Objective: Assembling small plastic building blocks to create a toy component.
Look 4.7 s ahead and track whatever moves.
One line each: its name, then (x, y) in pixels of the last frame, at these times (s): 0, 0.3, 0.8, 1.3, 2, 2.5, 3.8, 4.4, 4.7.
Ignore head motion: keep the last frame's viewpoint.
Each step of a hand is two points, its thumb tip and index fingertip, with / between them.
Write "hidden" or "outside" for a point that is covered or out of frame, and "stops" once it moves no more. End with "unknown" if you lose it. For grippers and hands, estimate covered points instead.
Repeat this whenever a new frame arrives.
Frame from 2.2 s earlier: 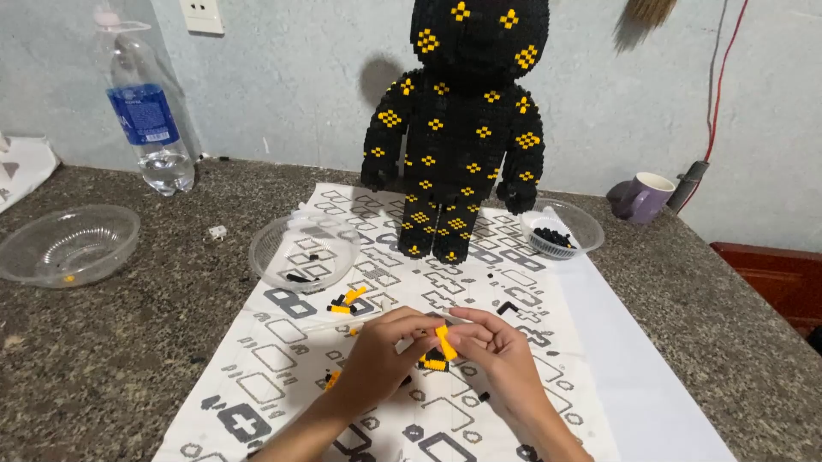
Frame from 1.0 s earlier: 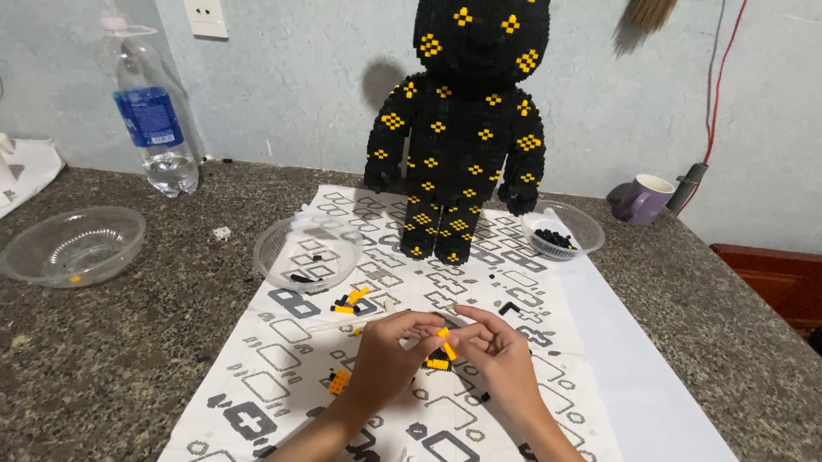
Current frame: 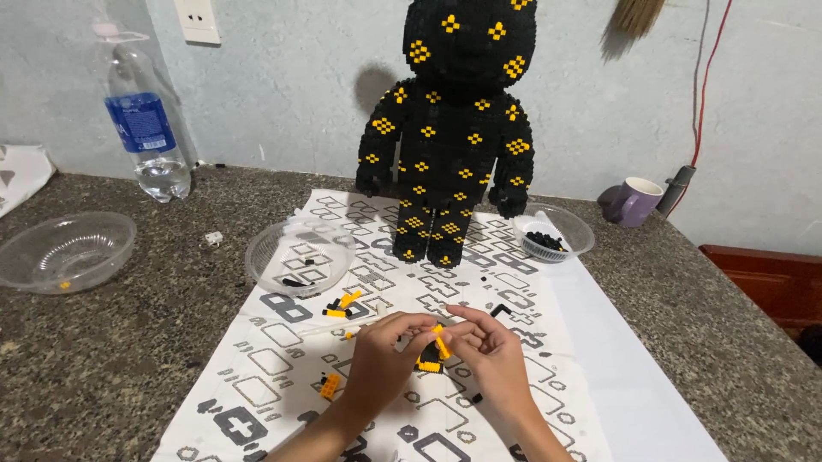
yellow brick piece: (442, 343) (442, 341) (444, 341) (444, 339) (460, 339) (463, 356) stops
left hand: (434, 333)/(430, 323) (433, 333)/(431, 325) (437, 332)/(434, 329) (432, 331)/(433, 330) (416, 340)/(415, 330) (422, 361)/(423, 351) (419, 366)/(419, 357) (415, 360)/(417, 358) (408, 362)/(415, 360)
right hand: (447, 337)/(447, 312) (447, 336)/(448, 311) (448, 334)/(449, 309) (449, 333)/(451, 308) (464, 335)/(457, 330) (439, 372)/(428, 329) (436, 374)/(426, 332) (436, 374)/(428, 331) (433, 373)/(428, 325)

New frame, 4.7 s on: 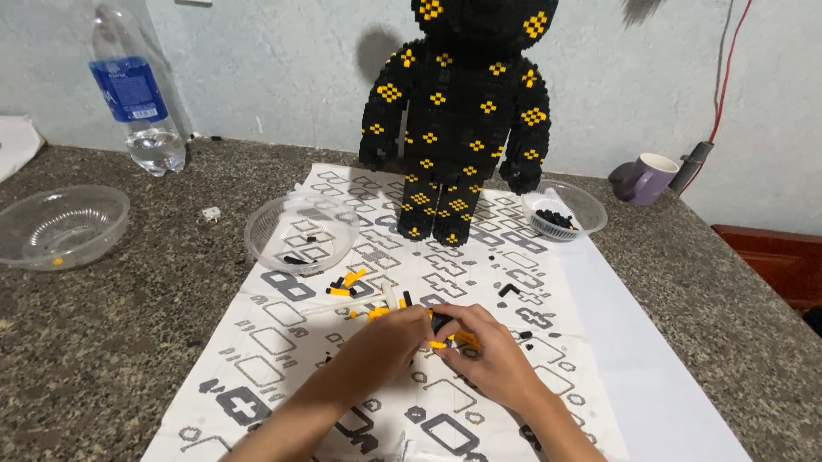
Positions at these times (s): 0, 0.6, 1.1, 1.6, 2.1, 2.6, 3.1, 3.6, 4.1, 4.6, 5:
small white plastic hammer: (365, 300) (365, 300) (365, 300) (365, 300) (365, 300) (365, 300) (365, 300) (365, 300) (365, 300) (365, 300) (387, 298)
left hand: (412, 343)/(420, 342) (418, 340)/(421, 339) (419, 341)/(424, 339) (418, 344)/(422, 341) (415, 342)/(419, 342) (418, 342)/(424, 338) (417, 343)/(424, 340) (414, 343)/(430, 328) (419, 347)/(444, 338) (369, 299)/(368, 281) (377, 307)/(373, 294)
right hand: (439, 355)/(433, 307) (442, 357)/(435, 311) (445, 360)/(435, 311) (446, 360)/(434, 310) (443, 357)/(432, 307) (442, 354)/(435, 306) (439, 352)/(436, 305) (443, 353)/(440, 301) (457, 347)/(443, 307) stops

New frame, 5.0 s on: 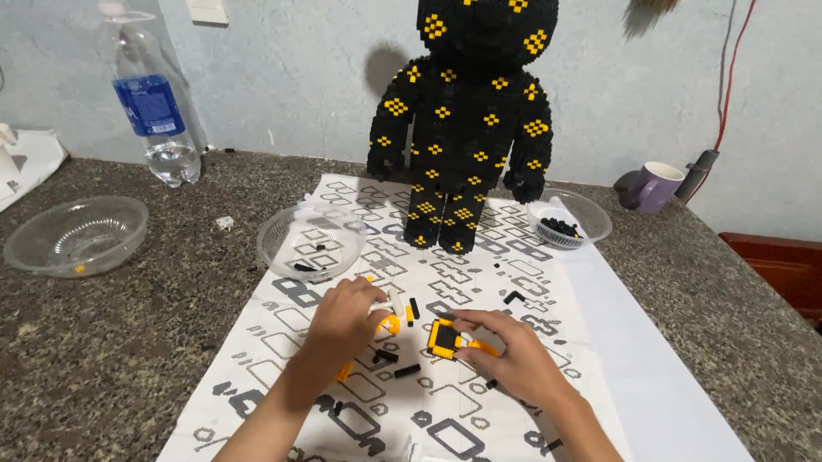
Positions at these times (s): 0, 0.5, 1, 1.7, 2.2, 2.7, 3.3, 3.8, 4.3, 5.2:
yellow brick piece: (483, 346) (483, 346) (482, 347) (482, 344) (484, 349) (484, 350) (479, 348) (460, 335) (460, 348) (475, 339)
small white plastic hammer: (393, 303) (409, 301) (448, 325) (452, 321) (389, 302) (389, 305) (379, 306) (369, 308) stops
left hand: (384, 313)/(380, 300) (402, 303)/(404, 300) (432, 327)/(434, 332) (436, 332)/(438, 332) (373, 295)/(382, 286) (385, 306)/(392, 303) (406, 334)/(416, 321) (447, 337)/(453, 326) (446, 338)/(452, 342) (441, 343)/(448, 335)
right hand: (461, 358)/(455, 315) (454, 364)/(445, 324) (451, 363)/(450, 311) (451, 360)/(452, 308) (446, 364)/(449, 318) (447, 369)/(448, 318) (491, 355)/(478, 322) (468, 344)/(465, 309) (470, 352)/(461, 306) (467, 355)/(455, 319)

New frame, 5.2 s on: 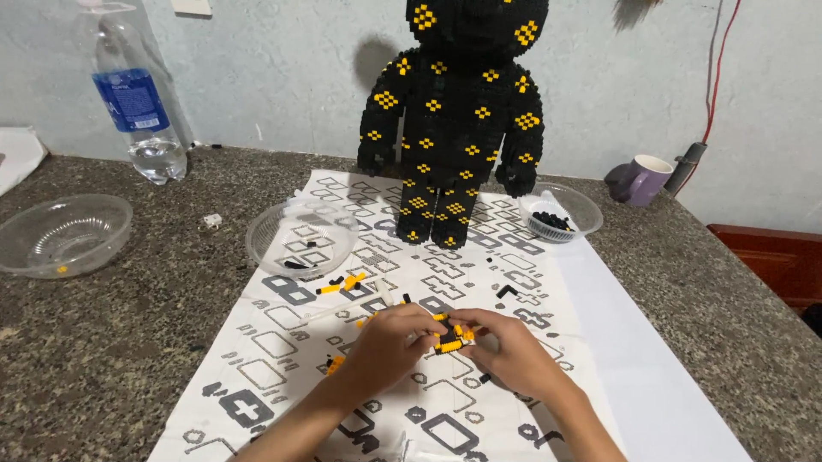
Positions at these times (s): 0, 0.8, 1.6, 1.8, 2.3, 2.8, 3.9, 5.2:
black and yellow block assembly: (448, 334) (446, 331) (445, 331) (444, 331) (431, 333) (430, 334) (437, 339) (433, 332)
small white plastic hammer: (360, 302) (360, 302) (360, 302) (360, 302) (380, 295) (419, 299) (445, 338) hidden
left hand: (433, 339)/(441, 331) (435, 346)/(436, 339) (431, 343)/(437, 344) (432, 343)/(437, 345) (381, 298)/(381, 285) (405, 307)/(408, 305) (430, 342)/(435, 337) (422, 356)/(422, 343)
right hand: (460, 350)/(448, 314) (441, 356)/(439, 310) stops

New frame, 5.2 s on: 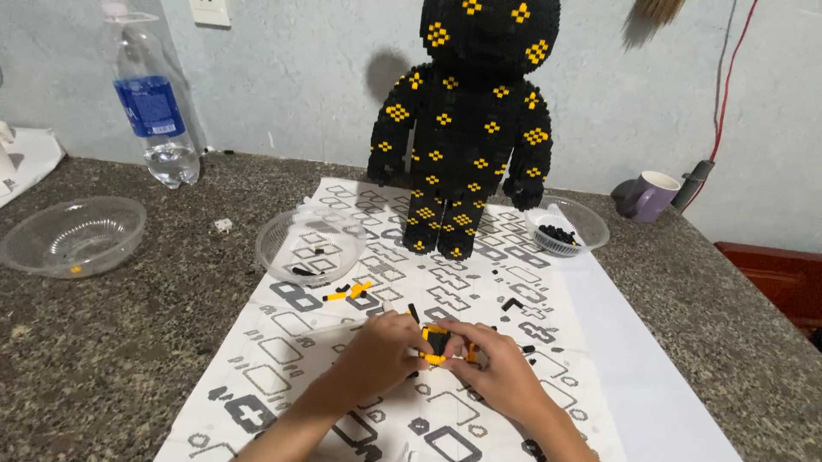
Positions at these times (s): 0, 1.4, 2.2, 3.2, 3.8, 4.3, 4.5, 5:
yellow brick piece: (473, 352) (465, 340) (461, 354) (451, 341) stops
left hand: (424, 368)/(424, 354) (433, 369)/(433, 353) (439, 356)/(438, 357) (443, 341)/(447, 325) (436, 339)/(445, 329) (440, 331)/(447, 326) stops
right hand: (448, 368)/(437, 326) (465, 350)/(468, 323) (453, 365)/(443, 327) (469, 339)/(456, 318) (462, 345)/(456, 320) (459, 343)/(455, 320) (460, 341)/(456, 316) (461, 349)/(455, 317)

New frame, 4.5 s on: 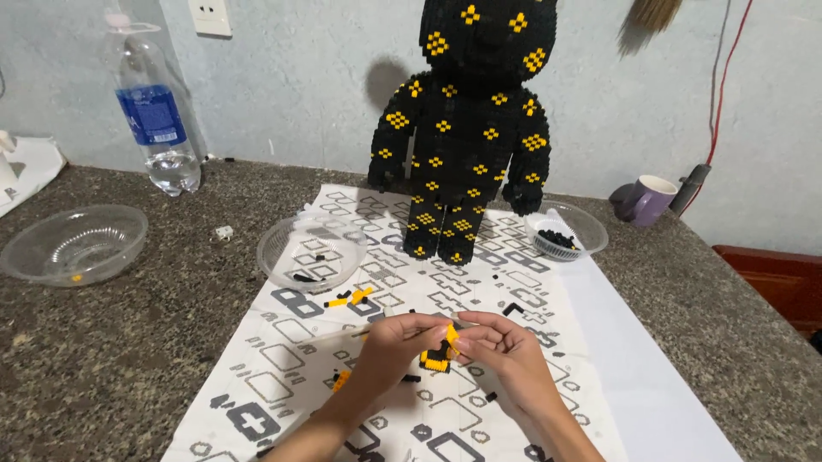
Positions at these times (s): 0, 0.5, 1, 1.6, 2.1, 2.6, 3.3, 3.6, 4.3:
yellow brick piece: (452, 339) (452, 337) (456, 335) (454, 337) (447, 329) (450, 330) (453, 332) (408, 317) hidden
left hand: (440, 330)/(448, 324) (439, 327)/(449, 324) (445, 338)/(455, 326) (451, 346)/(460, 335) (445, 337)/(451, 319) (447, 339)/(454, 321) (453, 342)/(457, 324) (396, 318)/(407, 303) (444, 346)/(446, 339)
right hand: (463, 342)/(459, 317) (464, 350)/(457, 318) (468, 347)/(464, 314) (462, 352)/(464, 304) (466, 345)/(459, 317) (463, 349)/(454, 324) (465, 348)/(458, 319) (479, 328)/(470, 319) (458, 346)/(458, 319)

